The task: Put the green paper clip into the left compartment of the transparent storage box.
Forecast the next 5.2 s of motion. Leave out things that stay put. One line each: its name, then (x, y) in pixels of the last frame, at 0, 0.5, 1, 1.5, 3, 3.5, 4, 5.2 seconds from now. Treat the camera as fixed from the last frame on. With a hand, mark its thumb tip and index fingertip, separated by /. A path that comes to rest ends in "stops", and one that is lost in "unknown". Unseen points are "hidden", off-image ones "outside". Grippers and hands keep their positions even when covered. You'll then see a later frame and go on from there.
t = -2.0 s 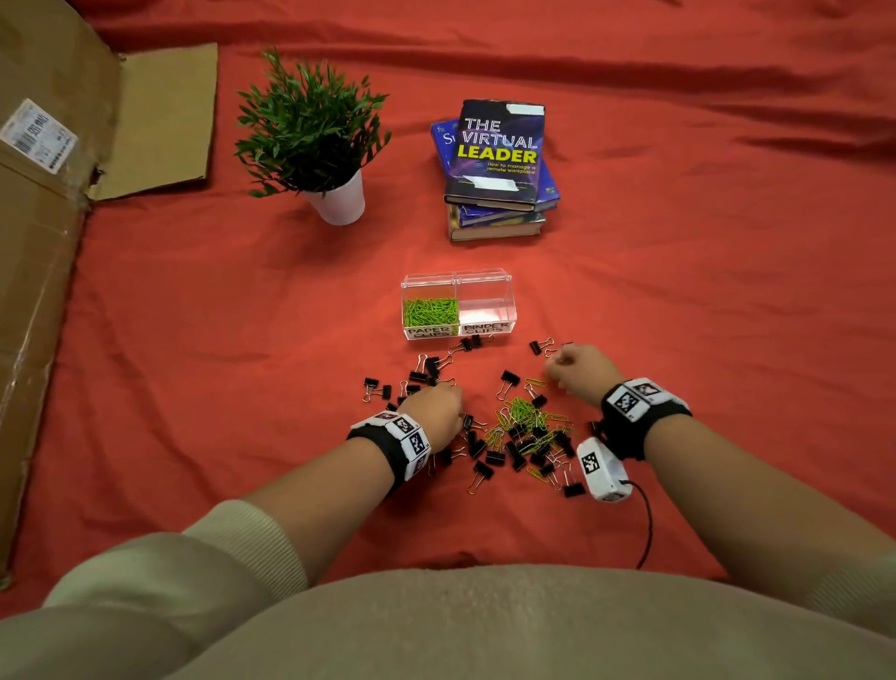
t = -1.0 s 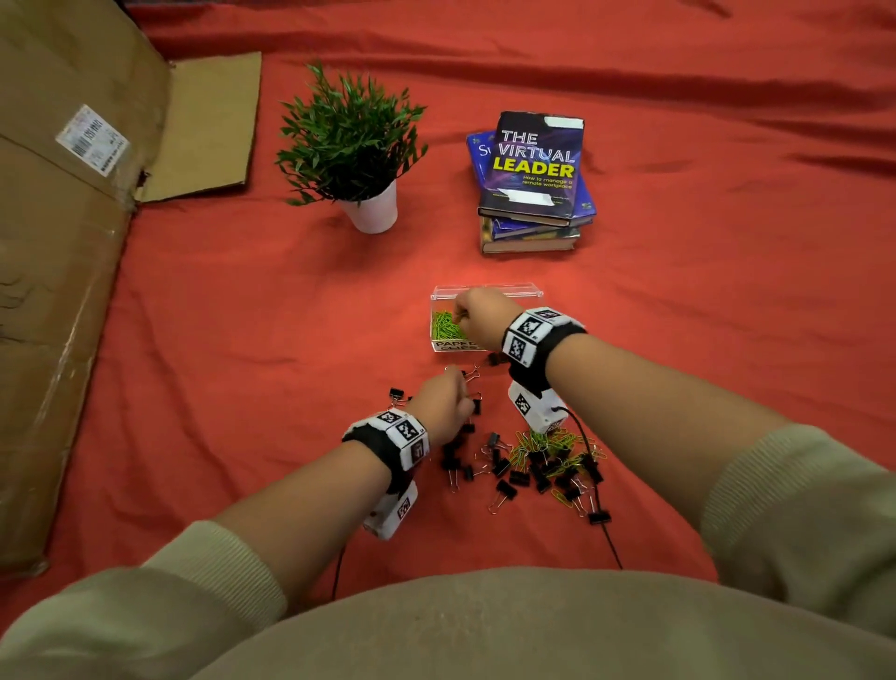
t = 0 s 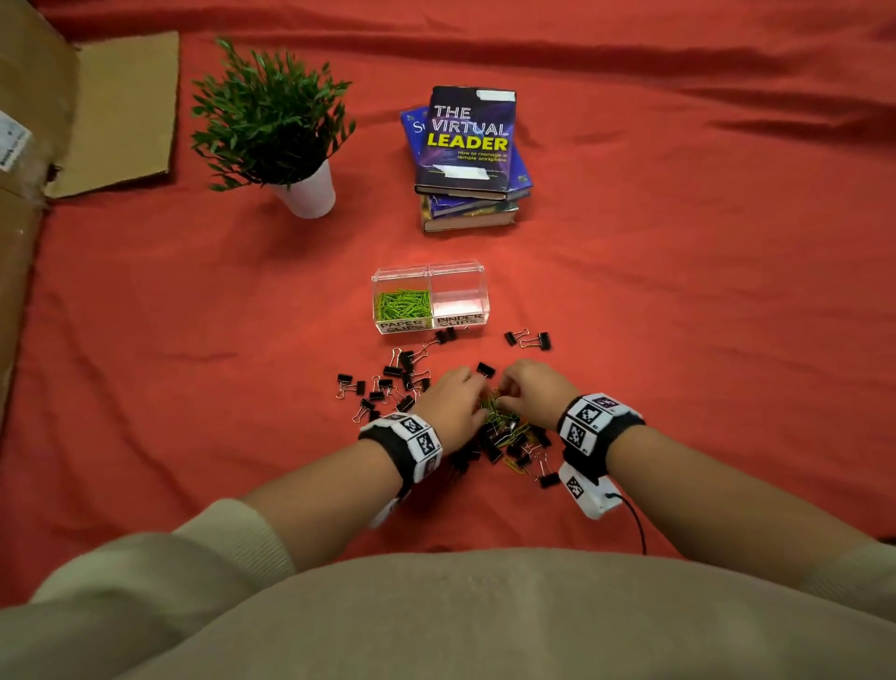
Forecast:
bunch of green paper clips: hidden hidden hidden (489, 404) (457, 315) (408, 288) hidden hidden
left hand: (488, 409)/(482, 391) (471, 397)/(466, 389) (500, 432)/(488, 409) (452, 423)/(460, 418) (447, 402)/(448, 399) (391, 317)/(393, 321) (417, 314)/(414, 308) (418, 431)/(413, 436)
right hand: (499, 401)/(505, 395) (530, 371)/(529, 364) (517, 423)/(515, 413) (528, 380)/(528, 390) (453, 312)/(452, 308) (423, 293)/(408, 290) (484, 409)/(469, 395) (453, 387)/(459, 404)

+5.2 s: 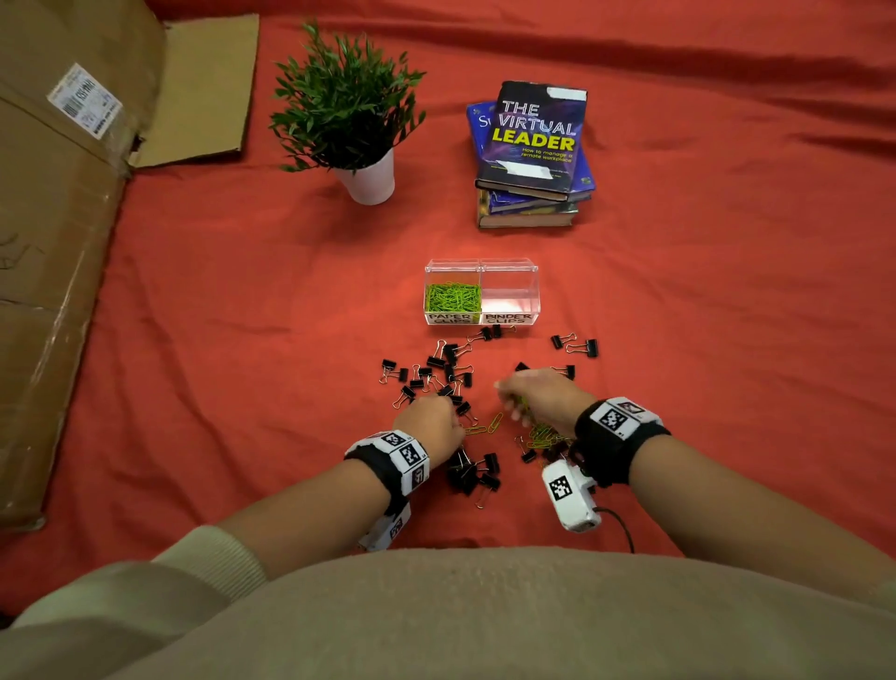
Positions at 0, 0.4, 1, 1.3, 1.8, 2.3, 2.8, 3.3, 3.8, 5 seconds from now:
bunch of green paper clips: hidden hidden hidden hidden hidden (506, 394) hidden hidden hidden (600, 402)
left hand: (456, 424)/(451, 427) (462, 420)/(447, 421) (444, 402)/(442, 405) (455, 424)/(457, 428) (437, 425)/(433, 424) (437, 436)/(443, 422) (464, 409)/(469, 412) (557, 425)/(561, 404) (547, 408)/(543, 406) (515, 383)/(514, 388)
right hand: (497, 384)/(501, 402) (496, 432)/(503, 425) (502, 425)/(510, 432) (503, 391)/(492, 399) (478, 433)/(478, 430) (510, 394)/(501, 394) (576, 390)/(580, 404) (582, 444)/(591, 435) (598, 422)/(591, 410) (600, 394)/(581, 392)

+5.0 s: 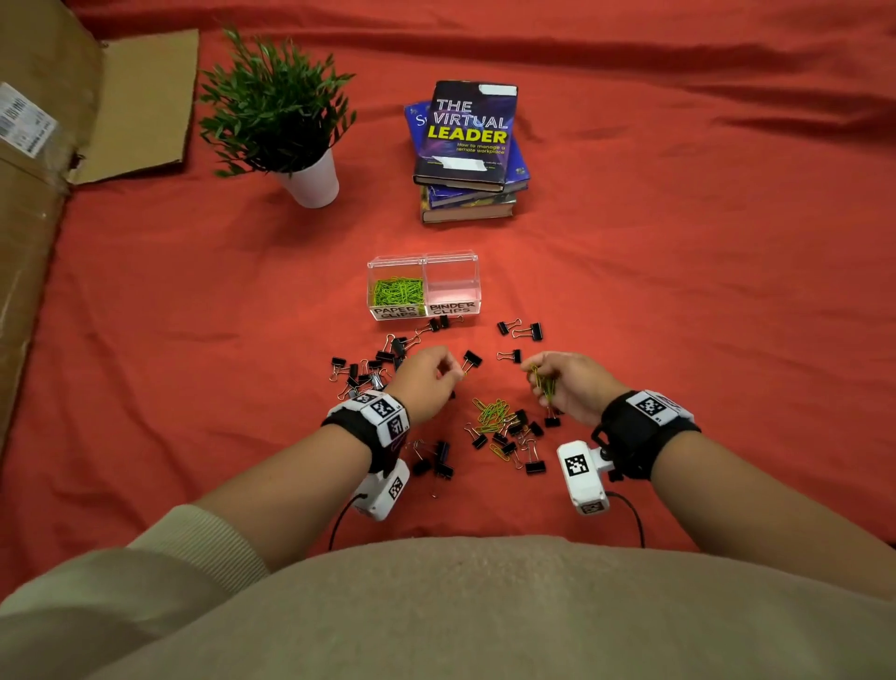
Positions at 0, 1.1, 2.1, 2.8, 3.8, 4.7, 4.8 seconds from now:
bunch of green paper clips: (540, 380) (467, 369) hidden hidden (504, 395) (509, 336) (494, 307)
black binder clip: hidden (469, 390) (521, 377) stops
left hand: (459, 369)/(458, 374) (457, 361)/(460, 368) (488, 425)/(473, 415) (492, 421)/(480, 397) (440, 361)/(438, 367) (483, 404)/(474, 389) (486, 419)/(483, 402)
right hand: (540, 372)/(521, 372) (462, 379)/(464, 392) (540, 395)/(546, 398) (522, 414)/(524, 391) (506, 399)/(495, 392) (495, 345)/(496, 347) (480, 317)/(481, 321)

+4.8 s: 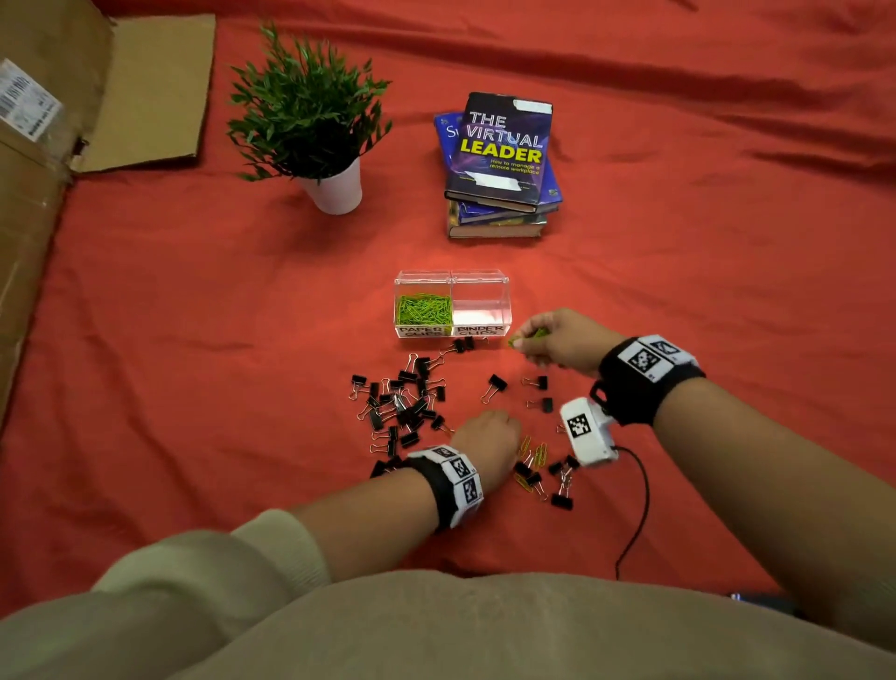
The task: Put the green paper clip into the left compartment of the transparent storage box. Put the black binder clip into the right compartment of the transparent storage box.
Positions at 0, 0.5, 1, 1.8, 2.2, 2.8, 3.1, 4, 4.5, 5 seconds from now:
bunch of green paper clips: (529, 336) (418, 300) hidden hidden hidden hidden hidden hidden hidden hidden
small bunch of green paper clips: (533, 454) (533, 454) (533, 454) (563, 436) (574, 411) hidden hidden hidden hidden hidden
black binder clip: (546, 405) (546, 405) (546, 405) (546, 405) (546, 405) (546, 405) (546, 405) hidden hidden (511, 397)
left hand: (512, 448)/(508, 430) (480, 439)/(488, 424) (483, 401)/(487, 407) (528, 438)/(521, 425) (511, 413)/(525, 422) (513, 448)/(515, 437) (523, 475)/(521, 461) (402, 297)/(414, 296) (439, 355)/(446, 354) (431, 371)/(434, 355)
right hand: (514, 346)/(515, 349) (430, 311)/(417, 303) (542, 407)/(529, 413) (570, 448)/(576, 448) (575, 425)/(560, 409) (553, 460)/(567, 456) (557, 403)/(563, 408) (454, 298)/(437, 295) (520, 378)/(535, 341) (515, 404)/(518, 398)

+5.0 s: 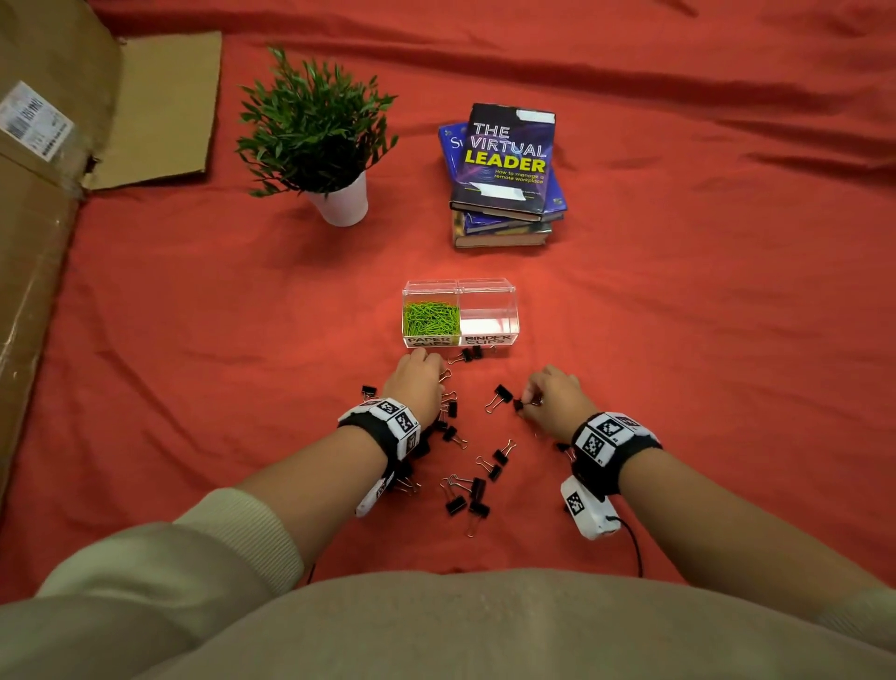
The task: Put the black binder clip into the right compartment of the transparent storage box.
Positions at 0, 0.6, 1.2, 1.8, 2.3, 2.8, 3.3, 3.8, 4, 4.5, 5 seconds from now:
black binder clip: (503, 394) (499, 402) (502, 335) (487, 325) (487, 325) (487, 325) hidden hidden hidden hidden hidden
black binder clip: hidden hidden hidden hidden (436, 381) (477, 303) hidden hidden hidden hidden hidden
black binder clip: (501, 456) (501, 456) (501, 456) (501, 456) (501, 456) (513, 339) hidden hidden hidden hidden hidden
black binder clip: (475, 353) (475, 353) (475, 353) (475, 353) (475, 353) (475, 353) (474, 352) (477, 384) (478, 397) (465, 410) (471, 411)
left hand: (439, 381)/(442, 365) (429, 391)/(441, 369) (422, 393)/(435, 385) (432, 389)/(435, 380) (439, 383)/(446, 380) (483, 311)/(487, 304) (453, 387)/(465, 357) (445, 385)/(453, 371) (447, 389)/(453, 383) (411, 391)/(423, 374) (419, 393)/(425, 372)
right hand: (524, 412)/(526, 406) (514, 395)/(504, 398) (507, 337)/(504, 337) (538, 423)/(529, 416) (510, 454)/(496, 447) (511, 348)/(509, 339) (487, 349)/(480, 345) (490, 380)/(480, 371) (486, 405)/(483, 395) (460, 423)/(461, 408) (468, 416)/(471, 416)

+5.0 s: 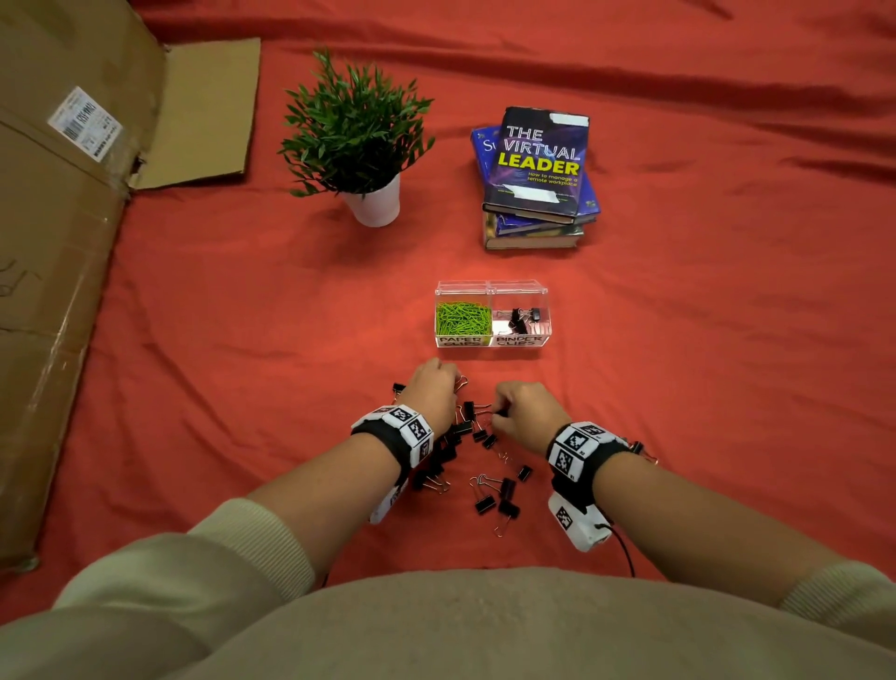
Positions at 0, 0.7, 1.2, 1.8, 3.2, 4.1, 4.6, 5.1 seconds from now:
black binder clip: (501, 411) (537, 315) hidden hidden hidden hidden hidden hidden
black binder clip: (459, 383) (500, 340) (516, 334) hidden hidden hidden hidden hidden
black binder clip: hidden hidden (592, 445) (576, 430) (537, 304) hidden hidden hidden
black binder clip: hidden hidden hidden hidden (578, 448) (577, 444) (601, 447) (595, 449)
left hand: (450, 392)/(455, 371) (510, 346)/(509, 330) (519, 342)/(522, 329) (480, 417)/(484, 397) (478, 415)/(491, 406) (516, 395)/(525, 387) (484, 440)/(492, 430) (516, 473)/(522, 461)
right hand: (498, 416)/(502, 416) (549, 320)/(548, 319) (590, 464)/(597, 421) (572, 440)/(569, 427) (535, 314)/(528, 303) (582, 454)/(576, 437) (603, 457)/(597, 438) (594, 458)/(590, 449)

